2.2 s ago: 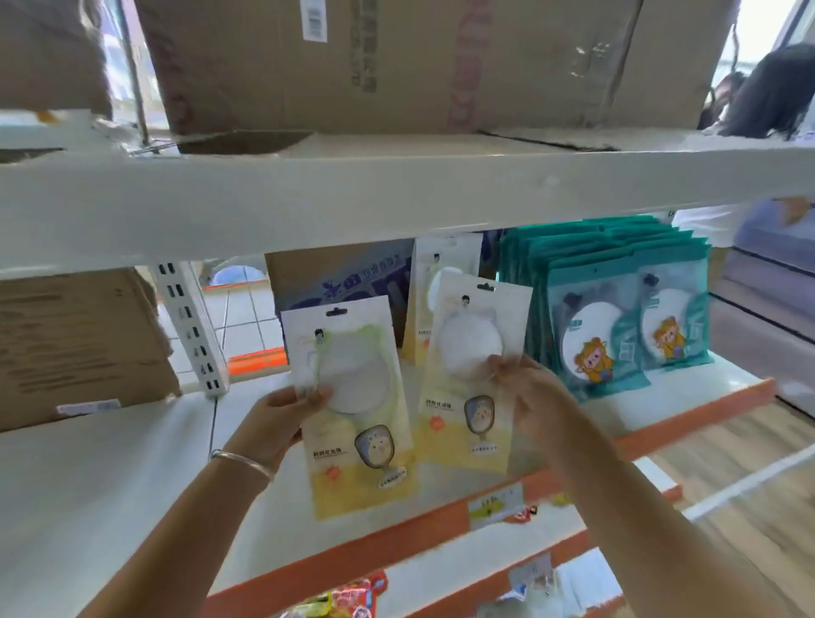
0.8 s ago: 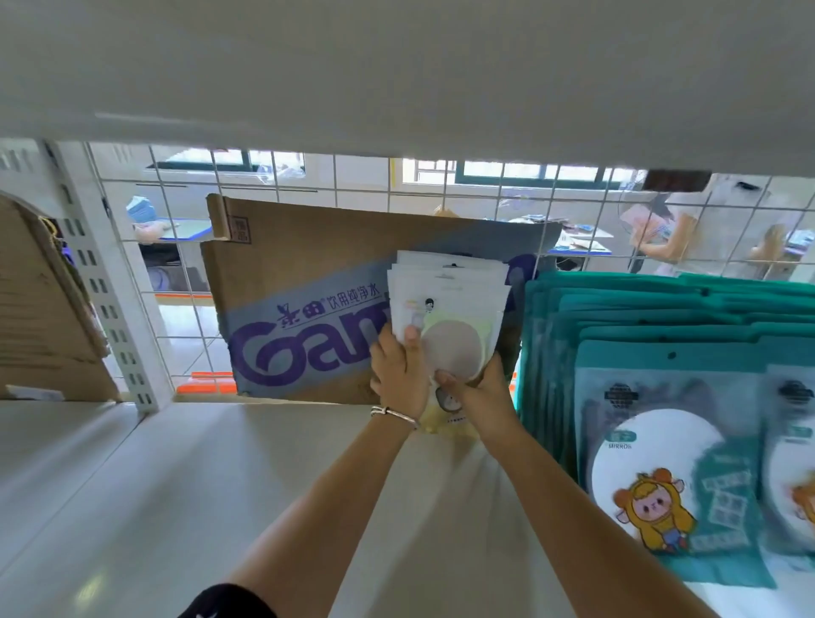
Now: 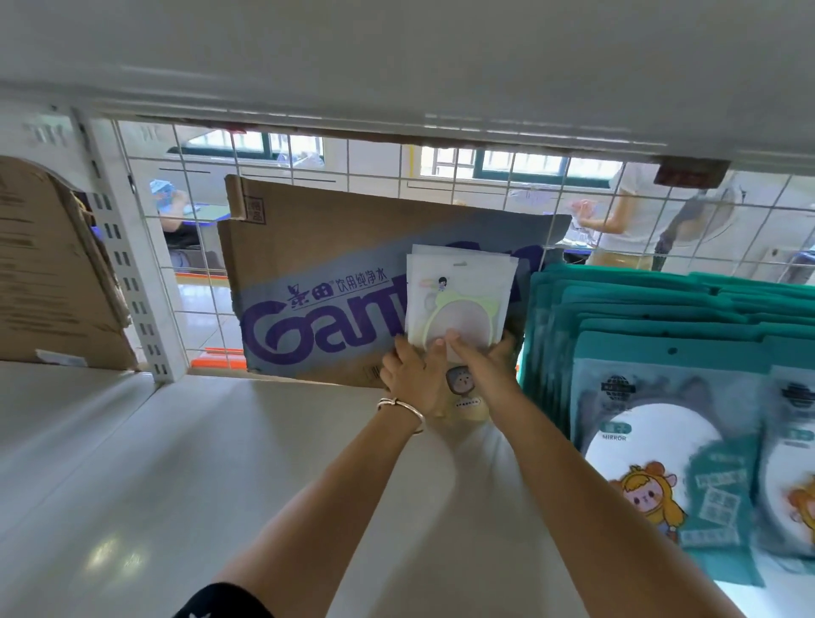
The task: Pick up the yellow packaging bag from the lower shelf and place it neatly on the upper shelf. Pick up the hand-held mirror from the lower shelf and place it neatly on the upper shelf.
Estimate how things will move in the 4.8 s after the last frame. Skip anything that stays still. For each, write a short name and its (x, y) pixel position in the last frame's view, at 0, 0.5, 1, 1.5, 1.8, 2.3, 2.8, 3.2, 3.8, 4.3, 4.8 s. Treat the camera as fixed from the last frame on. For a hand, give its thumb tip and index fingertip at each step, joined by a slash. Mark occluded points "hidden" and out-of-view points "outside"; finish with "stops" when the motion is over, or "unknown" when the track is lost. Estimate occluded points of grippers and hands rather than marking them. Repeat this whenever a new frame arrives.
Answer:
left hand: (440, 340)/(399, 332) (382, 425)/(361, 388) (143, 559)/(200, 468) outside unknown
right hand: (443, 332)/(487, 331) (451, 428)/(473, 403) (348, 592)/(355, 528) outside outside outside outside outside outside outside outside

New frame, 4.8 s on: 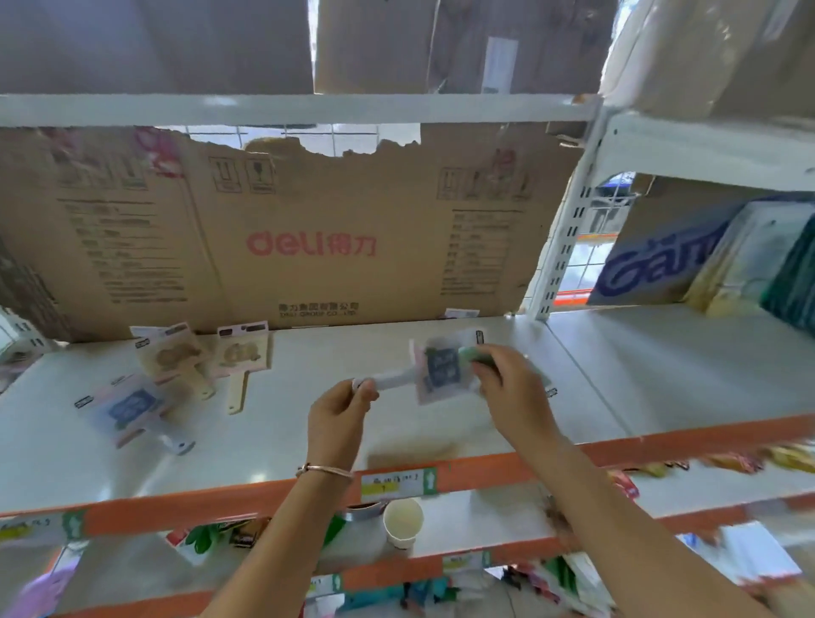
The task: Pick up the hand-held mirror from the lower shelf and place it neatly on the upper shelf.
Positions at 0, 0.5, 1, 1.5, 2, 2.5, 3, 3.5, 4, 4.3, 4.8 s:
green hand-held mirror: (535, 378) (750, 378) (756, 333) (702, 341) (672, 309) (656, 290) (668, 275) hidden hidden hidden hidden
blue hand-held mirror: (441, 367) (646, 362) (685, 353) (655, 352) (660, 347) (667, 327) (652, 298) stops
left hand: (371, 384)/(382, 396) (604, 342)/(603, 362) (699, 305)/(686, 307) (668, 338)/(660, 329) (670, 333)/(662, 322) (669, 315)/(668, 304) (652, 287)/(647, 279) (649, 309)/(636, 289) (655, 343)/(644, 330) (682, 363)/(651, 354) (710, 459)/(641, 441)
right hand: (476, 365)/(468, 355) (805, 325)/(792, 334) (796, 283)/(781, 294) (717, 322)/(711, 312) (686, 287)/(671, 281) (666, 271)/(665, 266) (678, 288)/(670, 288) (671, 286)/(674, 292) (702, 331)/(686, 316) (715, 355)/(698, 329) (712, 442)/(693, 428)

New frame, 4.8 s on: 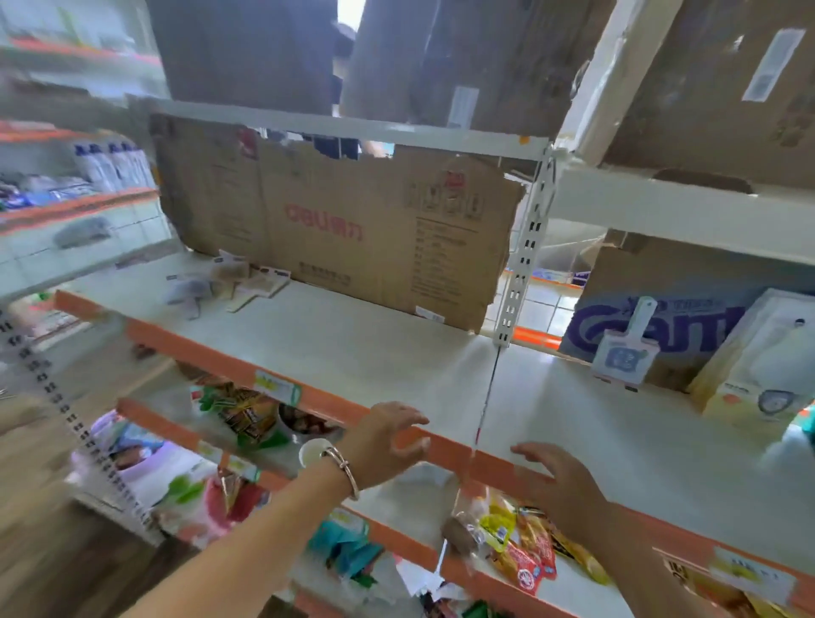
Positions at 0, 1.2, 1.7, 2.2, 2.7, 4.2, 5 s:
blue hand-held mirror: (189, 291) (189, 291) (189, 291) (214, 313) (201, 330) (408, 423) (573, 414)
cream hand-held mirror: (261, 283) (261, 283) (261, 283) (280, 312) (287, 325) (504, 462) (654, 433)
left hand: (434, 440)/(428, 426) (170, 313)/(192, 295) (190, 318)/(201, 304) (217, 326)/(238, 317) (221, 331)/(229, 324) (428, 351)/(424, 365) (586, 356)/(584, 368)
right hand: (513, 471)/(508, 454) (198, 315)/(212, 310) (184, 302)/(218, 301) (261, 321)/(264, 324) (281, 332)/(294, 330) (567, 375)/(550, 385) (728, 374)/(712, 374)

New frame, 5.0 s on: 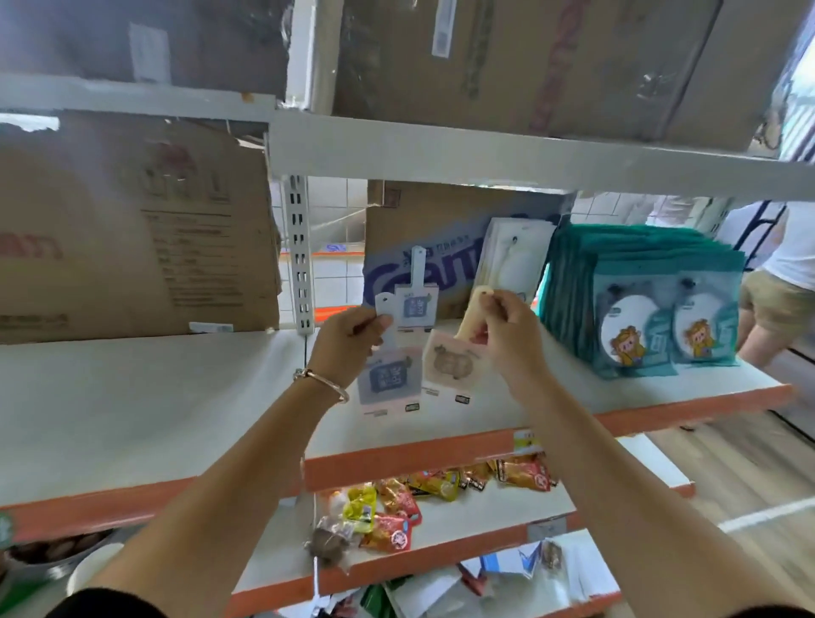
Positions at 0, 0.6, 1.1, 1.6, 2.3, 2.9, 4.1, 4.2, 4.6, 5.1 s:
blue hand-held mirror: (390, 376) (395, 333) (415, 322) (426, 310) stops
cream hand-held mirror: (455, 363) (423, 305) (436, 298) hidden hidden hidden hidden hidden hidden hidden
left hand: (383, 316)/(385, 329) (391, 287)/(392, 300) (416, 280)/(415, 293) (413, 287)/(415, 281) (380, 342)/(373, 318) (302, 429)/(289, 406) outside outside outside outside
right hand: (488, 294)/(478, 298) (432, 257)/(425, 261) (444, 267)/(446, 251) (439, 293)/(436, 291) (433, 332)/(432, 307) (383, 401)/(378, 389) outside outside outside outside

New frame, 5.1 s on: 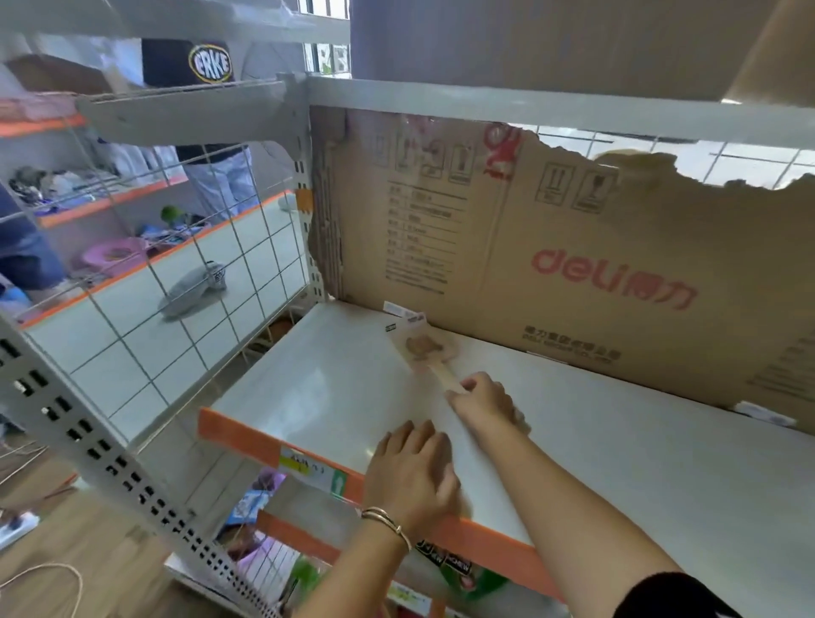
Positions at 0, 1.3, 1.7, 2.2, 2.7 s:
beige hand-held mirror: (422, 345) outside outside outside outside
left hand: (456, 485)/(451, 470) outside outside outside outside
right hand: (445, 391)/(460, 388) outside unknown

